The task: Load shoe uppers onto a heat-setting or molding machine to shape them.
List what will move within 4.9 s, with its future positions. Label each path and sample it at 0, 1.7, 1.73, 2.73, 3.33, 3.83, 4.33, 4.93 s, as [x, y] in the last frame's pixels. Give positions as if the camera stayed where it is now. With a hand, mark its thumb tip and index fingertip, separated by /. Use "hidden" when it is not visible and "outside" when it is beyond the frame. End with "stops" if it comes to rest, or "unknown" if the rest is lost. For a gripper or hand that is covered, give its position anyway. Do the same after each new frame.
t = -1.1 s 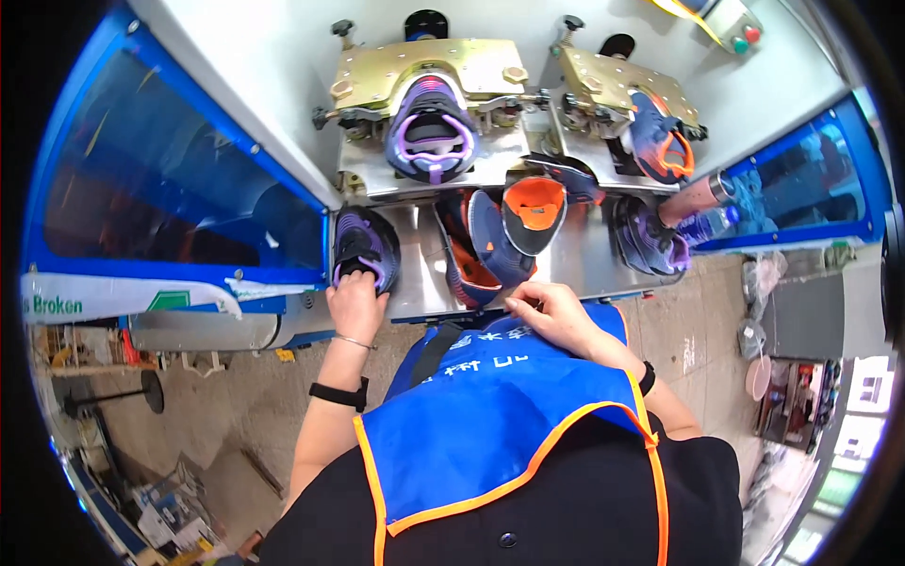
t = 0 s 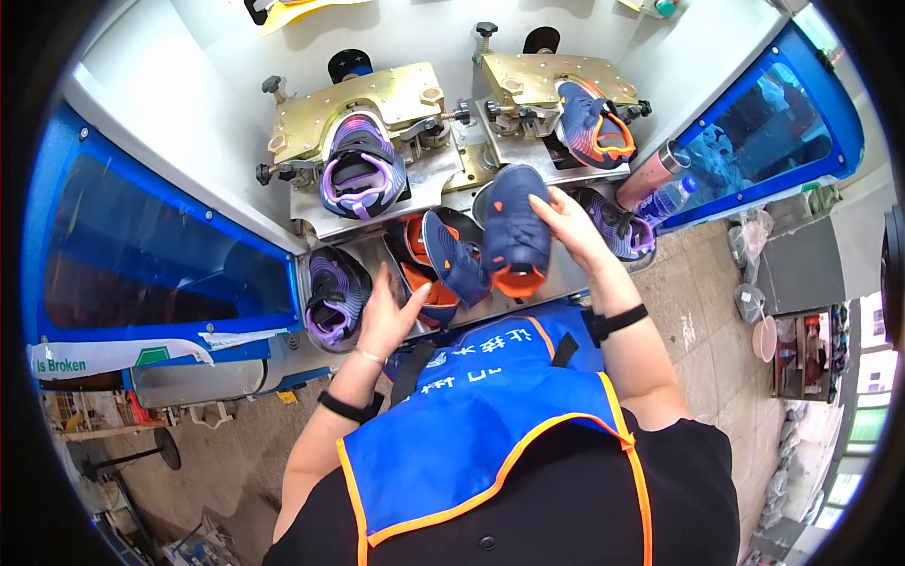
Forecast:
black and purple shoe upper: [361, 167] [361, 167] [361, 167] [361, 167] [361, 167] [361, 167] [411, 135] [648, 234]
navy and orange shoe upper: [515, 229] [532, 251] [533, 252] [524, 243] [531, 244] stops
navy and orange shoe upper: [455, 258] [439, 267] [439, 267] [446, 263] [443, 253] [451, 253] [482, 258] [482, 258]
left hand: [423, 290]/[379, 264] [434, 290]/[381, 271] [437, 289]/[386, 271] [458, 290]/[424, 268] [434, 290]/[408, 275] [439, 300]/[404, 273] [411, 314]/[401, 303] [357, 332]/[336, 319]
right hand: [529, 201]/[526, 194] [533, 294]/[544, 285] [527, 299]/[540, 289] [534, 293]/[537, 270] [482, 291]/[490, 275] [474, 265]/[482, 239] [417, 166]/[451, 139] [667, 262]/[675, 264]

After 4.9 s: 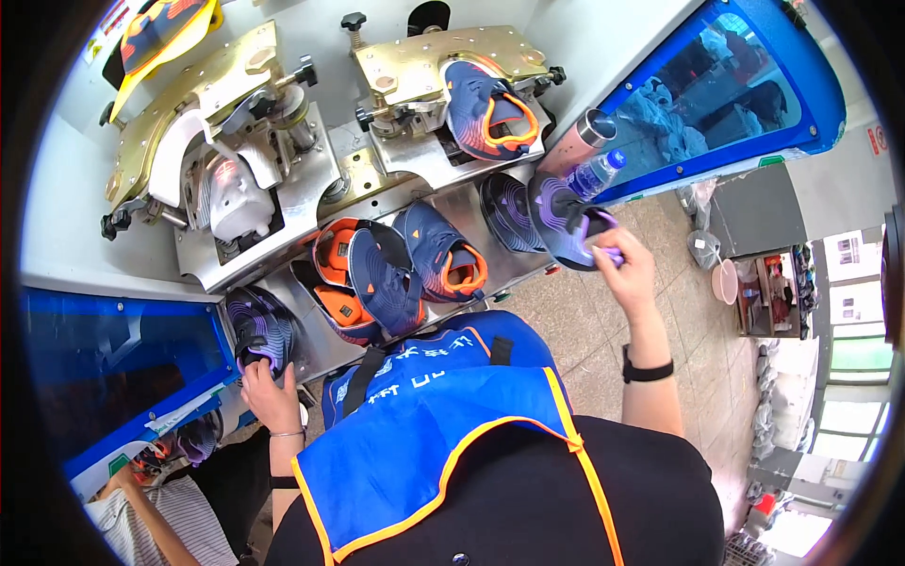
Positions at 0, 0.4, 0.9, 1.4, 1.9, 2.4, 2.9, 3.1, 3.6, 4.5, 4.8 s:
black and purple shoe upper: [568, 221] [545, 208] [527, 223] [499, 242] [565, 239] [577, 218] [513, 386] [511, 482] [552, 537] outside outside
stack of black and purple shoe uppers: [262, 330] [264, 336] [272, 339] [290, 316] [274, 397] [376, 396] [538, 516] [589, 525] [633, 514] outside outside
black and purple shoe upper: [509, 212] [509, 212] [495, 211] [485, 212] [536, 211] [514, 234] [503, 418] hidden hidden hidden hidden
left hand: [287, 369]/[264, 362] [286, 374]/[271, 372] [257, 361]/[264, 365] [277, 332]/[280, 330] [258, 427]/[255, 400] [370, 477]/[352, 450] [560, 537]/[536, 529] [614, 529]/[593, 523] [645, 509]/[637, 509] [674, 565]/[671, 563] outside
right hand: [593, 251]/[604, 251] [576, 240]/[587, 237] [557, 212]/[539, 220] [513, 230]/[505, 232] [584, 233]/[549, 235] [546, 191]/[502, 207] [520, 345]/[490, 369] [521, 476]/[508, 485] [555, 559]/[561, 549] outside outside

